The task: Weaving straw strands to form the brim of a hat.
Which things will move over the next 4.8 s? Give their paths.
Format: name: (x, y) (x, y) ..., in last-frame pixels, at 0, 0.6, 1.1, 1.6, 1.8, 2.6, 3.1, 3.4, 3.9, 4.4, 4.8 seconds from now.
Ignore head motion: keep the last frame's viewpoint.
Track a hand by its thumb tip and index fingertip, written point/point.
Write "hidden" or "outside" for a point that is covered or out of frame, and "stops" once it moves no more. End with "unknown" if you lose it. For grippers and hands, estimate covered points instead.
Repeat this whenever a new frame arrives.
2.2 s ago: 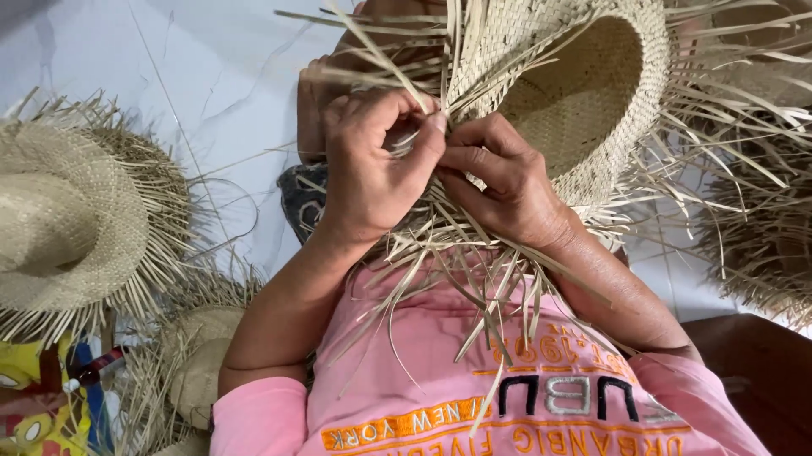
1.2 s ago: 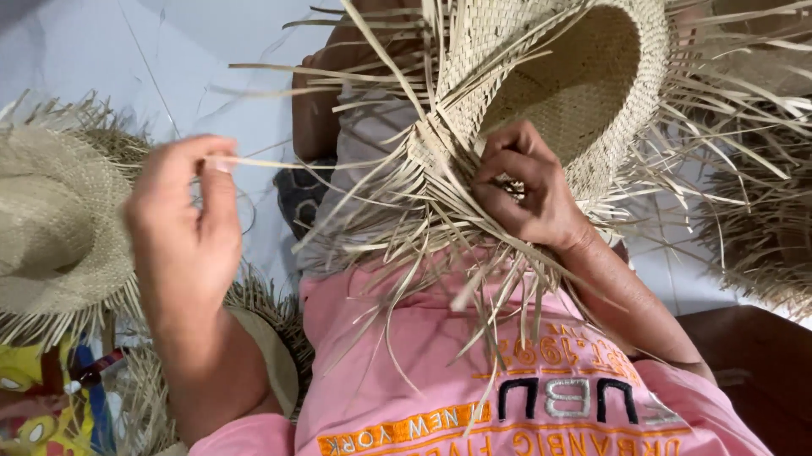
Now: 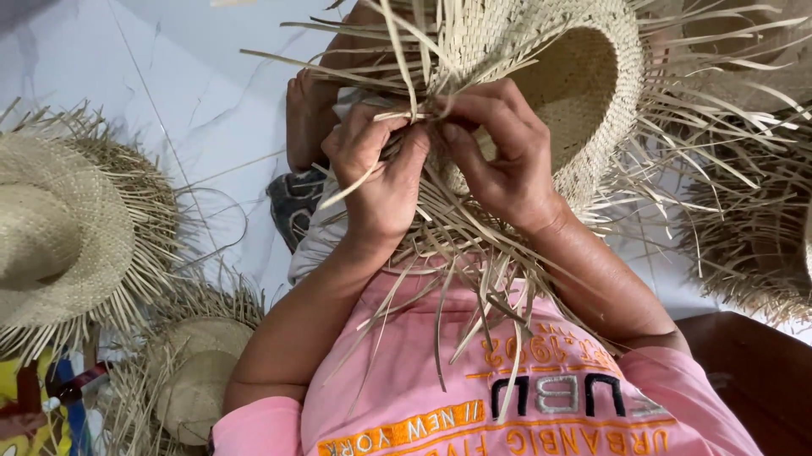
partly woven straw hat: (539, 108) (528, 110) (517, 107) (506, 104) (505, 106) (521, 95) (526, 101) (509, 102) (514, 100) (520, 103) (527, 105)
left hand: (424, 132)/(416, 113) (415, 127)/(415, 140) (391, 141)/(393, 145) (371, 149)/(381, 159) (389, 145)/(396, 145) (407, 148)/(405, 149) (408, 143)/(407, 151) (410, 150)/(407, 149) (407, 151)/(410, 140) (405, 135)/(415, 141) (414, 136)/(418, 139)
right hand: (446, 130)/(440, 104) (412, 194)/(397, 174) (371, 235)/(349, 221) (411, 165)/(410, 163) (402, 159)/(412, 162) (421, 132)/(431, 130) (484, 92)/(496, 94) (464, 148)/(450, 139) (425, 161)/(420, 150) (476, 239)/(477, 226) (430, 163)/(434, 168)

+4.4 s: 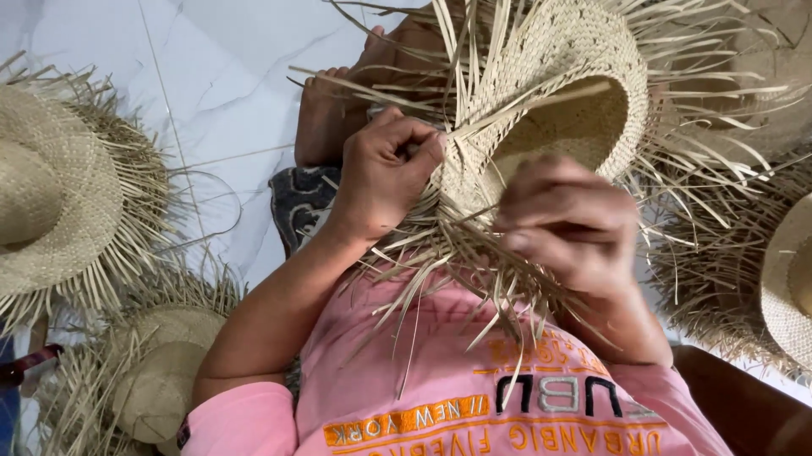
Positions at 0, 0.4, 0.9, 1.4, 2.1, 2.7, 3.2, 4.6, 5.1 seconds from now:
partly woven straw hat: (548, 124) (554, 126) (571, 121) (565, 124) (560, 118) stops
left hand: (436, 138)/(444, 145) (444, 140)/(447, 144) (447, 159)/(445, 138) (444, 152)/(441, 138) (448, 136)/(446, 144) (443, 133)/(437, 147) (452, 146)/(431, 145) (463, 114)/(450, 142) (441, 154)/(428, 159)
right hand: (498, 241)/(501, 230) (455, 167)/(458, 173) (456, 133)/(442, 128) (454, 125)/(449, 112) (476, 162)/(479, 171) (469, 165)/(466, 158) (459, 119)/(446, 89) (779, 316)/(768, 331) (425, 226)/(430, 220)

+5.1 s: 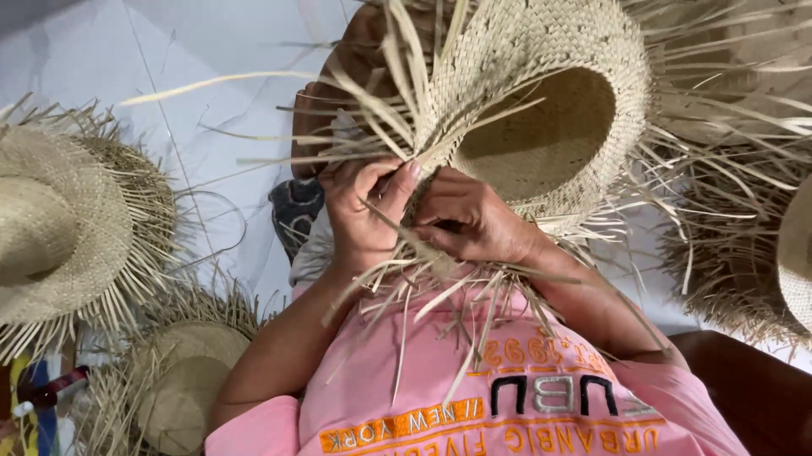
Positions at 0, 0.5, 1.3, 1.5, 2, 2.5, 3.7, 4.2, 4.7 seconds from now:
partly woven straw hat: (533, 117) (519, 110) (527, 124) (526, 128) (517, 133) (496, 134) (519, 131) stops
left hand: (419, 163)/(407, 169) (415, 159)/(408, 158) (416, 169)/(426, 152) (426, 163)/(407, 105) (401, 174)/(386, 151) (398, 174)/(397, 179) (398, 182)/(410, 184) (406, 180)/(412, 180) (408, 182)/(410, 181)
right hand: (411, 235)/(417, 228) (406, 232)/(413, 226) (423, 177)/(431, 162) (429, 204)/(434, 194) (382, 268)/(369, 255) (324, 286)/(303, 272) (416, 194)/(419, 190) (430, 173)/(429, 167) (422, 184)/(427, 182)

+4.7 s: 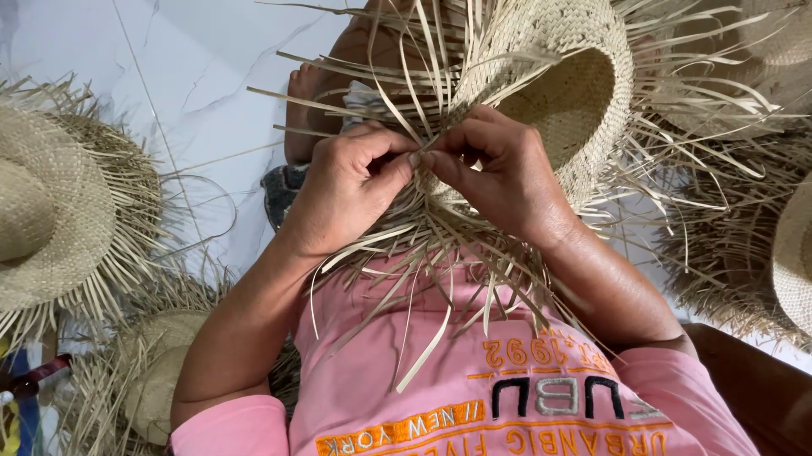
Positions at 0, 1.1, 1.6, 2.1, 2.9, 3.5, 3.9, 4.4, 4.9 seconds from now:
left hand: (418, 159)/(420, 158) (419, 157)/(421, 160) (422, 156)/(420, 160) (423, 161)/(425, 157) (417, 154)/(415, 153) (424, 157)/(426, 153) (429, 154)/(432, 155) (435, 160)/(419, 164) (420, 158)/(425, 134)
right hand: (432, 161)/(438, 159) (438, 147)/(447, 144) (451, 137)/(458, 137) (623, 16)/(616, 18) (444, 145)/(436, 134) (447, 182)/(437, 166) (449, 185)/(446, 176) (435, 135)/(424, 138) (439, 154)/(440, 128)

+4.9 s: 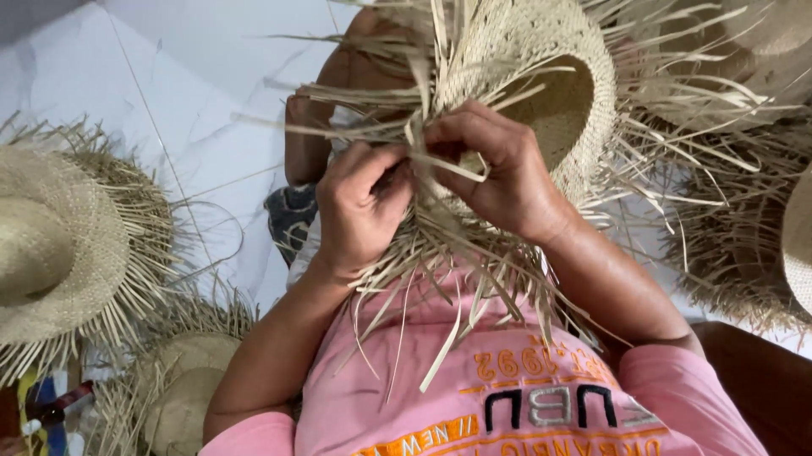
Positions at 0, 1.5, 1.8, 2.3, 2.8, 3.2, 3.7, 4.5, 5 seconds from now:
partly woven straw hat: (520, 108) (535, 106) (529, 112) (530, 111) (527, 112) (514, 122) (509, 123) (514, 121) (506, 124)
left hand: (405, 173)/(406, 150) (423, 153)/(408, 160) (416, 147)/(413, 136) (422, 146)/(413, 136) (417, 151)/(411, 139) (421, 148)/(410, 156) (425, 141)/(413, 161) (434, 138)/(414, 147) (438, 141)/(416, 148)
right hand: (422, 168)/(420, 144) (437, 129)/(428, 125) (494, 142)/(506, 109) (446, 128)/(444, 113) (436, 140)/(434, 135) (476, 154)/(467, 155) (565, 237)/(570, 246) (479, 188)/(473, 201) (621, 185)/(607, 176)

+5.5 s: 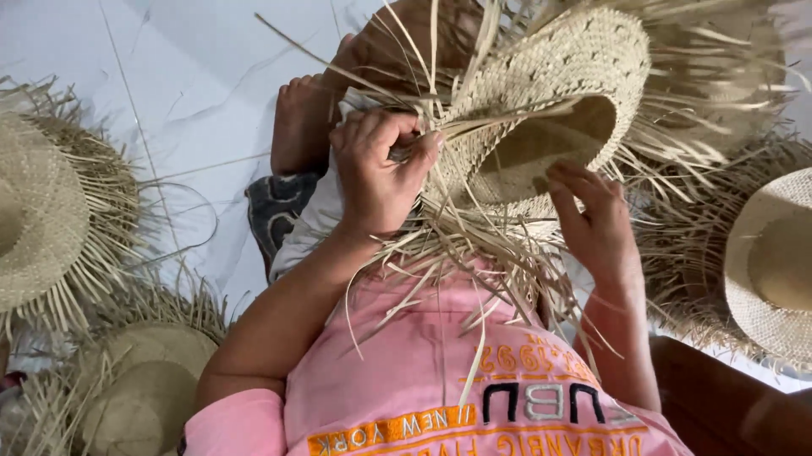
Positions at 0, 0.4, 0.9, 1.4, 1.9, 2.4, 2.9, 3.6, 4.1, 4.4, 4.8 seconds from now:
partly woven straw hat: (539, 124) (540, 104) (552, 81) (529, 109) (540, 113) (535, 122) (532, 113) (509, 143) (498, 147) (512, 142) (505, 143)
left hand: (446, 138)/(421, 135) (433, 102)/(421, 103) (464, 72)/(443, 82) (426, 153)/(406, 156) (430, 141)/(416, 138) (436, 146)/(417, 155) (436, 143)/(441, 137) (376, 174)/(367, 162) (409, 206)/(394, 213) (421, 163)/(425, 165) (407, 166)/(421, 172)
right hand: (552, 181)/(547, 175) (569, 159)/(565, 141) (450, 255)/(440, 234) (519, 210)/(503, 211) (446, 141)/(437, 135) (454, 140)/(453, 139) (449, 135)/(437, 119) (395, 224)/(381, 205) (403, 237)/(388, 226) (379, 245)/(362, 219) (401, 252)/(380, 232)

